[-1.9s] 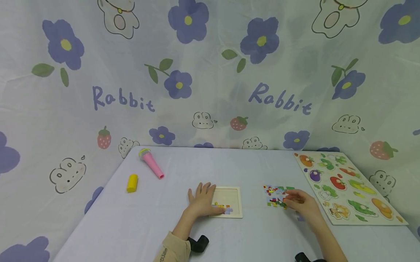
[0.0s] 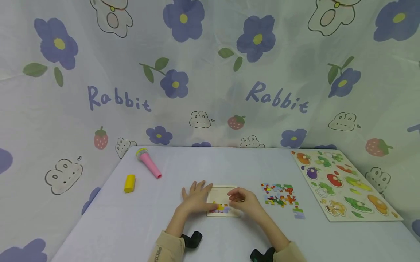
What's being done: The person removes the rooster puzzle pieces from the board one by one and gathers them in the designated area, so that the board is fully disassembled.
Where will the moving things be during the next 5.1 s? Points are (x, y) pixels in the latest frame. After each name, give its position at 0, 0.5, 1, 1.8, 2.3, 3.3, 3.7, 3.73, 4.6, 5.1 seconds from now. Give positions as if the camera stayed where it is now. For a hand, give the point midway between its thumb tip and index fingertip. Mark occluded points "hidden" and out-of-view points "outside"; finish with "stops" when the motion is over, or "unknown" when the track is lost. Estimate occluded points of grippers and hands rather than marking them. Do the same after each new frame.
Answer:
yellow and purple edge puzzle piece: (224, 208) (224, 208) (223, 208) (223, 202) (234, 200) (272, 202) (282, 209) stops
right hand: (225, 202) (222, 210) (221, 214) (222, 204) (234, 200) (275, 204) (285, 210) (285, 210) (277, 199) (255, 194)

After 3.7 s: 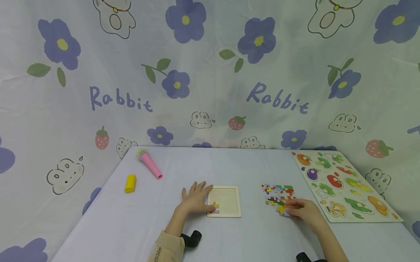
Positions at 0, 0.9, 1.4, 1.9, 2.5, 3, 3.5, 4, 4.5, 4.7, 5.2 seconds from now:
purple and yellow corner puzzle piece: (216, 208) (216, 208) (216, 208) (216, 208) (216, 208) (214, 208) (215, 207) (222, 200) (234, 197) (240, 200) (264, 208)
right hand: (285, 211) (277, 200) (255, 195) (237, 194) (219, 202) (211, 209) (211, 208) (219, 200) (233, 196) (238, 198) (261, 206)

